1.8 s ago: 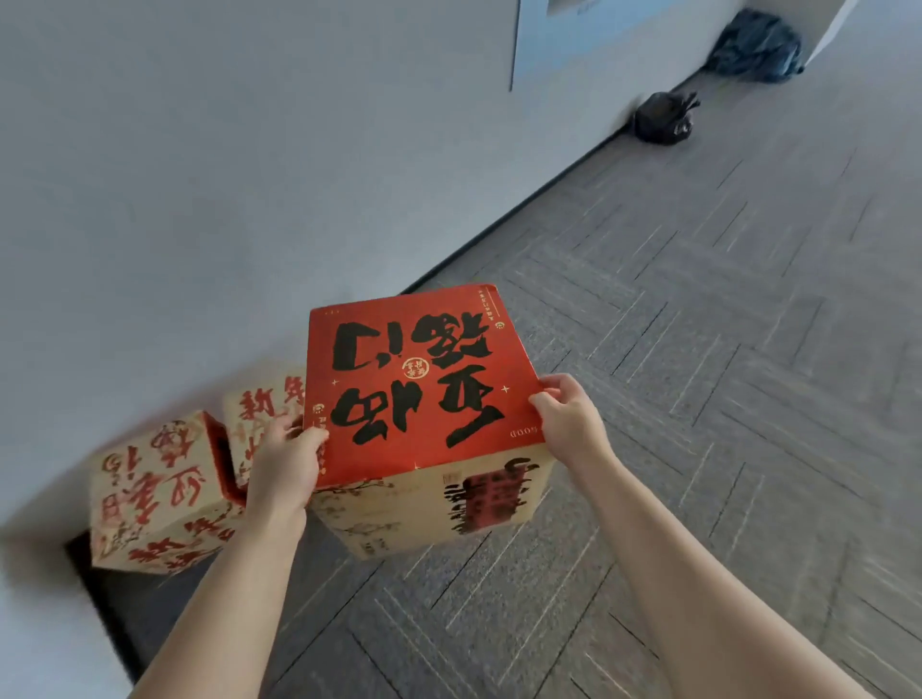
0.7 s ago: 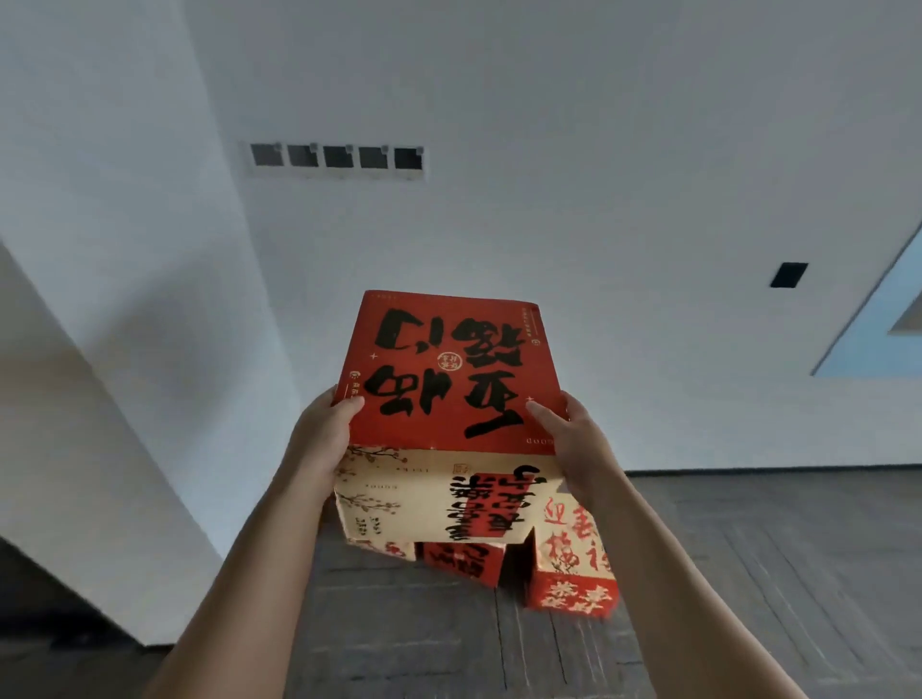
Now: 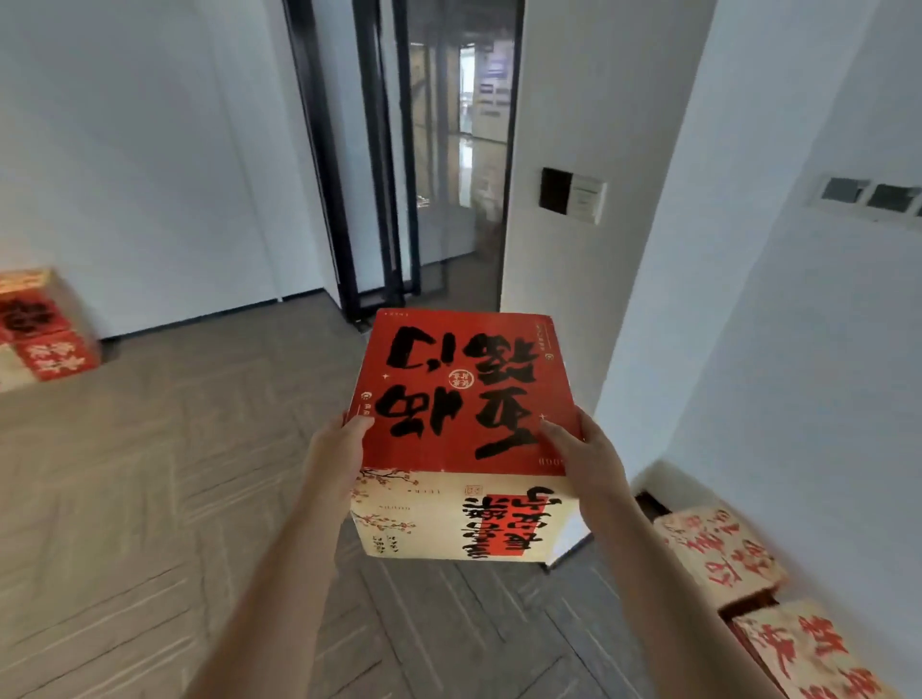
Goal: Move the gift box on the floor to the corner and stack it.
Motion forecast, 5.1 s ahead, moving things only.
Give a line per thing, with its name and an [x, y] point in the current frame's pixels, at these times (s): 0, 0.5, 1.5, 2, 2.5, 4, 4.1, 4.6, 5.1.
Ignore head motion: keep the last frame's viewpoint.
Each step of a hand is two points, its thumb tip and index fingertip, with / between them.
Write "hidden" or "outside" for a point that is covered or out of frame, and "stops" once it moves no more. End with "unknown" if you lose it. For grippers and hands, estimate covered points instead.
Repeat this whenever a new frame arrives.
red-topped gift box with black calligraphy: [461, 429] [98, 399] outside outside outside outside outside outside outside
left hand: [369, 413]/[383, 423] outside/[2, 411] outside outside outside outside outside outside outside
right hand: [543, 420]/[550, 406] [187, 371]/[191, 351] [18, 285]/[23, 276] outside outside outside outside outside outside

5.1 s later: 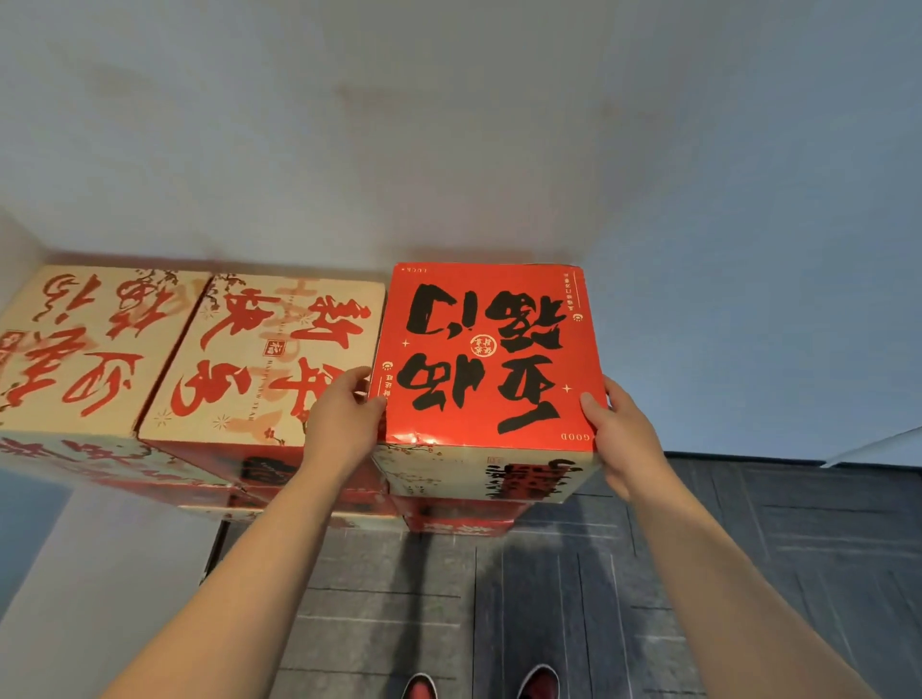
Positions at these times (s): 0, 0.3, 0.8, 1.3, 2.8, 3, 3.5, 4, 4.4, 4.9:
red-topped gift box with black calligraphy: [487, 378] [474, 380] [469, 382] [470, 380] [464, 382] [464, 382] [471, 389] [470, 405] stops
left hand: [381, 392]/[374, 366] [380, 399]/[378, 377] [377, 400]/[363, 377] [378, 402]/[365, 377] [425, 444]/[406, 373] [427, 448]/[405, 376] [444, 421]/[413, 388] [418, 390]/[420, 391] [409, 598]/[436, 595] unknown
right hand: [584, 391]/[581, 374] [562, 388]/[555, 373] [556, 400]/[549, 383] [556, 401]/[552, 383] [561, 386]/[574, 381] [545, 395]/[543, 389] [576, 397]/[592, 382] [583, 369]/[585, 347] [690, 669]/[700, 568] unknown

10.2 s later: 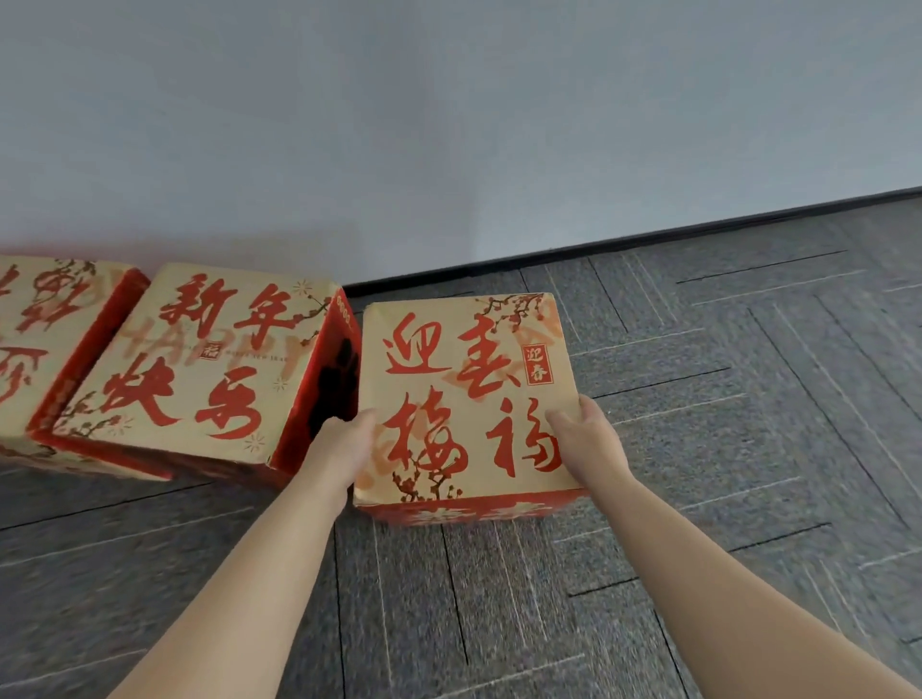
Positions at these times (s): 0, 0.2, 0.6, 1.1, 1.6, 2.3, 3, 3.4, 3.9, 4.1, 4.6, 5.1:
beige-topped gift box with red calligraphy: [465, 408] [464, 406] [480, 113] hidden hidden hidden hidden hidden hidden hidden hidden hidden
left hand: [372, 405]/[368, 424] [378, 417]/[382, 433] outside unknown
right hand: [553, 409]/[566, 401] [559, 399]/[558, 402] outside unknown

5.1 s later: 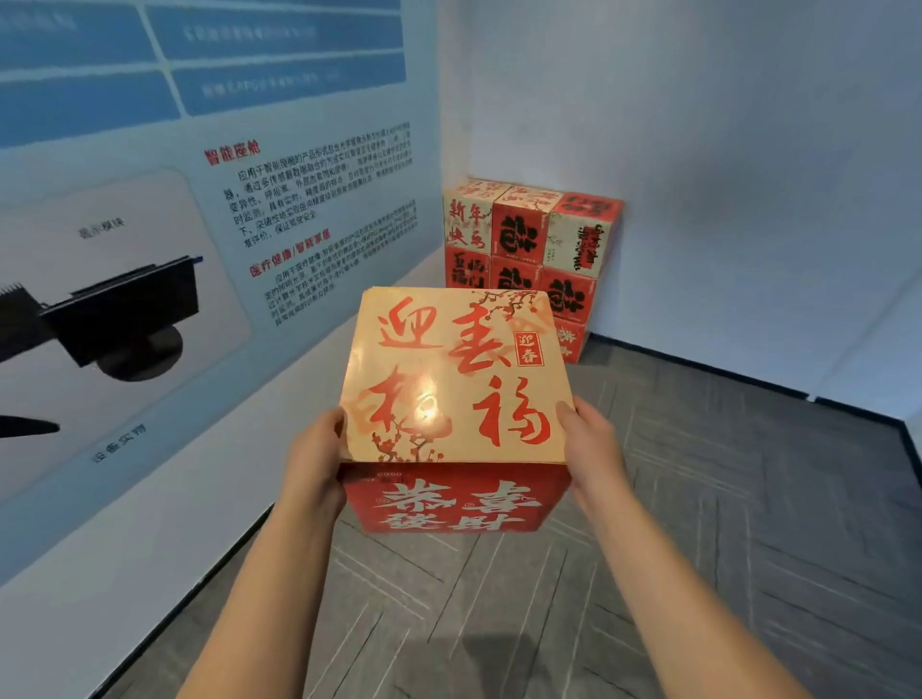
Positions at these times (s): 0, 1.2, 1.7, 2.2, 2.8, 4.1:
beige-topped gift box with red calligraphy: [455, 406] [466, 213] [469, 187] [478, 167] [490, 152] [477, 153]
left hand: [352, 418]/[365, 425] [423, 187]/[427, 189] [430, 163]/[435, 165] [440, 138]/[445, 140] [460, 124]/[461, 128] [451, 123]/[453, 127]
right hand: [563, 401]/[543, 399] [516, 191]/[510, 189] [504, 167]/[501, 166] [503, 145]/[510, 150] [517, 129]/[516, 129] [499, 131]/[499, 133]

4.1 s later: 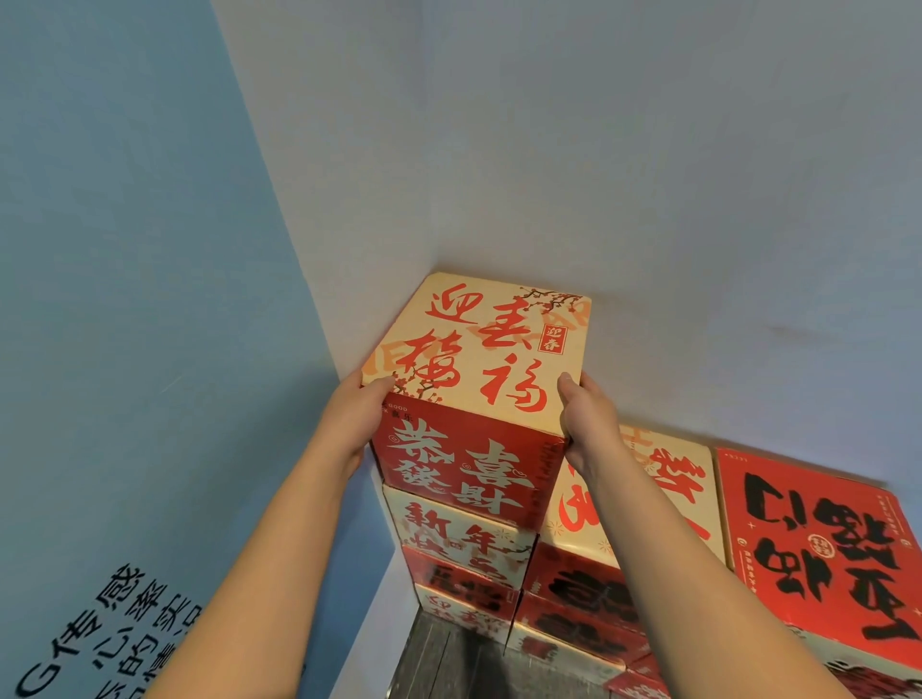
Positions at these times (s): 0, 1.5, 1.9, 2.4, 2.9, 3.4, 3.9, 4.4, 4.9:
left hand: [387, 372]/[395, 372] [405, 387]/[421, 395] [518, 415]/[520, 418] outside unknown
right hand: [563, 374]/[557, 367] [562, 377]/[583, 372] [652, 398]/[641, 397] outside unknown

